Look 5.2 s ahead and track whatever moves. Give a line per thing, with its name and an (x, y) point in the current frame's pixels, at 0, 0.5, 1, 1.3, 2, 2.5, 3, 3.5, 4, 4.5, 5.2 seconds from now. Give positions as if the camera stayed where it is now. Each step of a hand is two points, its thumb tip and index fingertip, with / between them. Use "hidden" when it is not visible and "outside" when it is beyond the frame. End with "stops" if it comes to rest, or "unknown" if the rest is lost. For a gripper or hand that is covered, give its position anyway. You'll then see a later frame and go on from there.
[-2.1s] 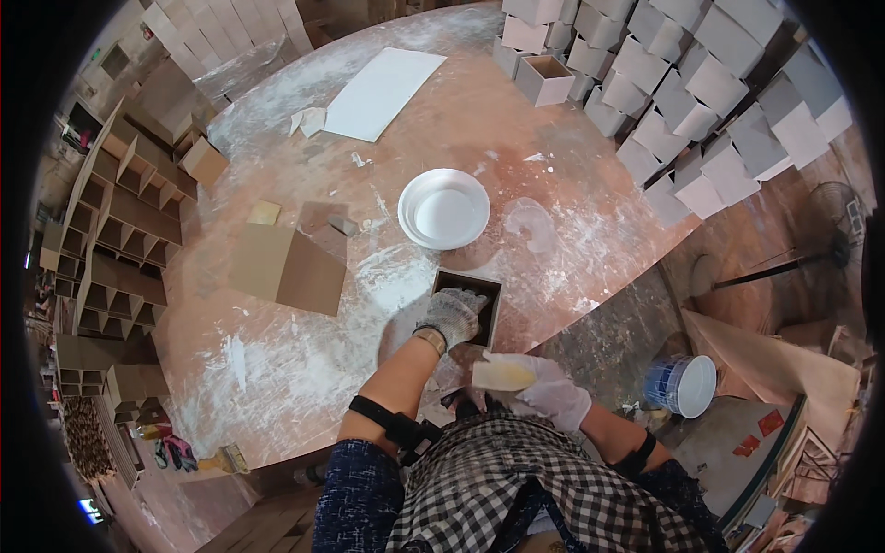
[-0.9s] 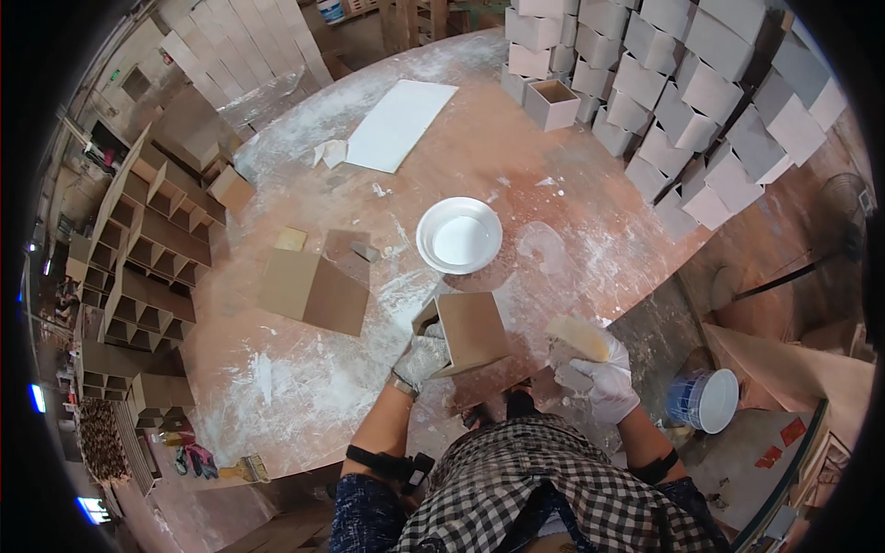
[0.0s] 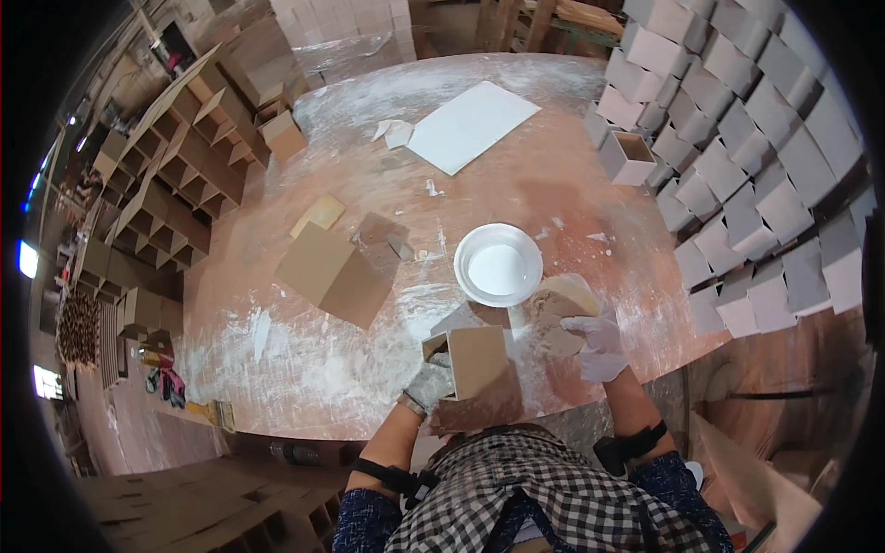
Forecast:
round yellow sponge: (564, 311) (489, 267) (502, 246) (509, 251) (525, 355) (497, 409) (500, 408) (498, 400) (497, 400) (481, 388) (480, 404)
right hand: (566, 324)/(562, 299) (493, 272)/(487, 258) (502, 255)/(486, 237) (518, 260)/(500, 242) (528, 373)/(519, 335) (502, 409)/(481, 387) (494, 398)/(475, 379) (502, 389)/(493, 360) (503, 398)/(490, 370) (484, 391)/(467, 364) (474, 410)/(460, 382)

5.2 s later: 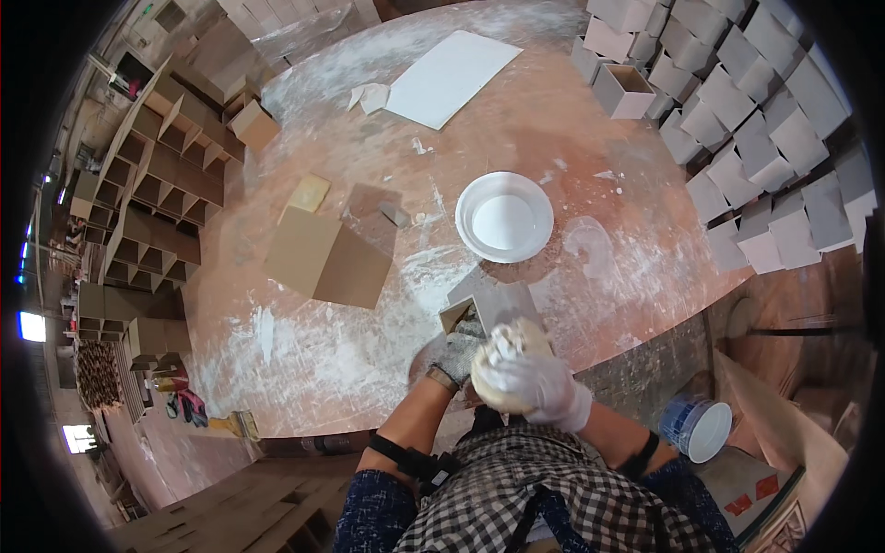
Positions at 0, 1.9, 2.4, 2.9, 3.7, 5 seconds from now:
small open wooden box: (489, 312) (455, 305) (485, 319) (484, 316) (487, 313) (504, 309)
round yellow sponge: (505, 376) (490, 350) (542, 299) (541, 388) (550, 392) (602, 381)
left hand: (486, 339)/(488, 328) (476, 340)/(486, 316) (480, 341)/(488, 319) (479, 345)/(485, 322) (489, 337)/(491, 314) (532, 327)/(517, 304)
right hand: (499, 383)/(480, 356) (494, 350)/(476, 318) (553, 315)/(546, 270) (547, 387)/(533, 362) (552, 397)/(549, 364) (608, 390)/(606, 349)

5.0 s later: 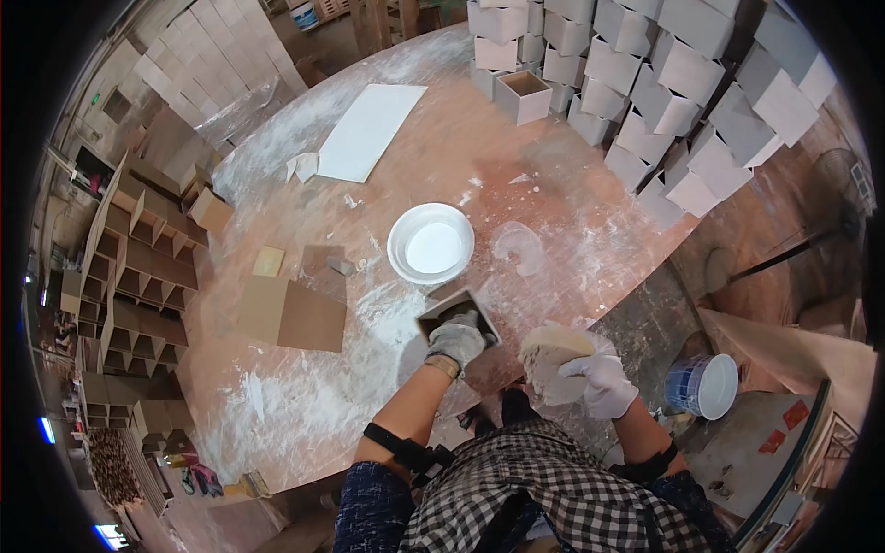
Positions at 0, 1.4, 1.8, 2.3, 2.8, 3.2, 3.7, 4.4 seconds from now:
small open wooden box: (459, 325) (453, 330) (452, 330) (457, 328) (456, 327) (451, 340) (462, 330) (465, 343)
round yellow sponge: (556, 364) (533, 331) (516, 335) (511, 301) (543, 352) (575, 330) (490, 364) (494, 329)
left hand: (487, 334)/(471, 318) (471, 342)/(473, 320) (474, 340)/(472, 316) (477, 339)/(477, 318) (474, 339)/(476, 318) (436, 336)/(449, 324) (458, 350)/(467, 339) (480, 358)/(480, 341)
right hand: (564, 370)/(552, 333) (551, 338)/(536, 332) (532, 342)/(524, 329) (523, 305)/(516, 299) (556, 359)/(543, 340) (575, 334)/(573, 302) (490, 383)/(476, 340) (503, 338)/(502, 316)

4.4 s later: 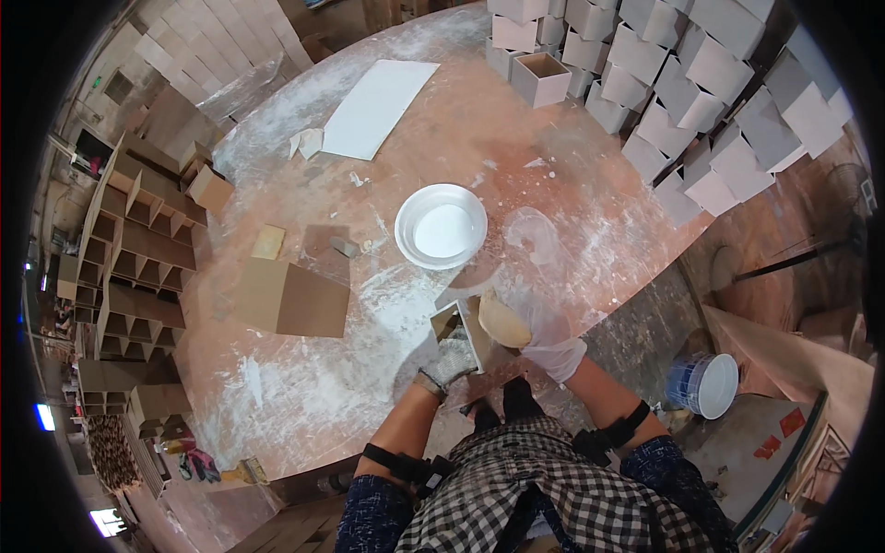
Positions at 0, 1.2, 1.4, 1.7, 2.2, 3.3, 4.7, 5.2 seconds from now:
small open wooden box: (470, 332) (470, 329) (468, 333) (460, 327) (455, 328) (450, 323) (474, 322) (468, 324)
round yellow sponge: (503, 321) (507, 369) (501, 316) (489, 351) (482, 321) (479, 356) (510, 296) (548, 345)
left hand: (486, 348)/(485, 330) (476, 349)/(480, 332) (476, 344)/(478, 327) (477, 352)/(474, 332) (480, 338)/(482, 317) (473, 339)/(461, 319) (460, 346)/(468, 333) (465, 350)/(473, 334)
right hand: (513, 330)/(512, 307) (512, 361)/(501, 330) (508, 327)/(505, 293) (493, 339)/(486, 308) (484, 329)/(484, 294) (480, 357)/(464, 331) (521, 316)/(510, 275) (542, 353)/(535, 318)

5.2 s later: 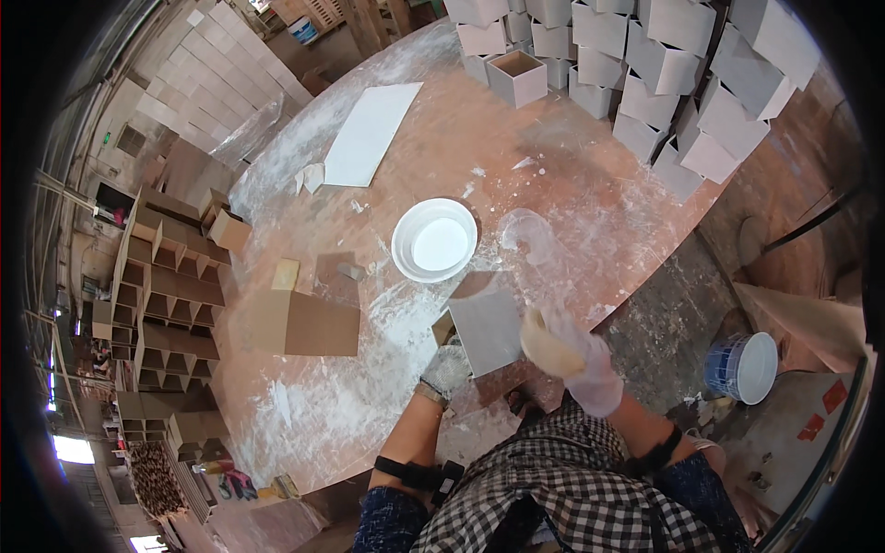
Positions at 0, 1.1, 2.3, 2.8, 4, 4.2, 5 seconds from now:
small open wooden box: (480, 332) (470, 336) (493, 320) (504, 322) (498, 316) (492, 321) (514, 325)
round yellow sponge: (550, 346) (466, 310) (587, 350) (581, 308) (593, 374) (616, 345) (569, 321)
left hand: (479, 357)/(486, 341) (485, 333)/(491, 314) (502, 340)/(503, 324) (521, 336)/(527, 319) (529, 322)/(518, 306) (508, 308)/(496, 300) (527, 342)/(526, 318)
right hand: (545, 354)/(534, 319) (481, 318)/(461, 276) (590, 365)/(593, 329) (591, 319)/(587, 276) (599, 375)/(598, 348) (615, 363)/(623, 327) (571, 338)/(562, 318)

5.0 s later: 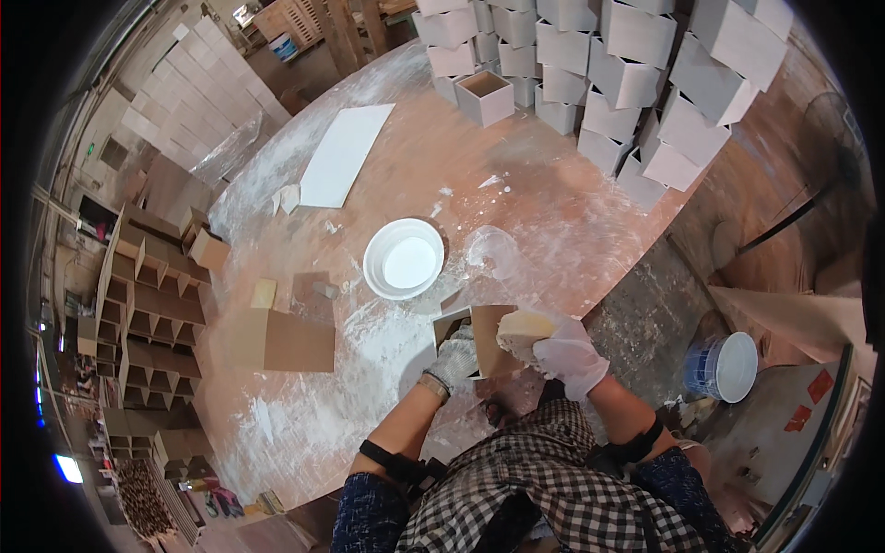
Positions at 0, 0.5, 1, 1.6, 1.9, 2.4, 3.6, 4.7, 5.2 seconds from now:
round yellow sponge: (530, 333) (508, 327) (510, 318) (500, 377) (494, 329) (501, 361) (490, 336) (523, 372) (503, 336)
right hand: (532, 349)/(522, 331) (519, 347)/(505, 311) (521, 345)/(517, 310) (508, 369)/(495, 338) (504, 342)/(495, 311) (510, 357)/(499, 322) (488, 349)/(476, 316) (528, 380)/(519, 346) (512, 350)/(501, 316)

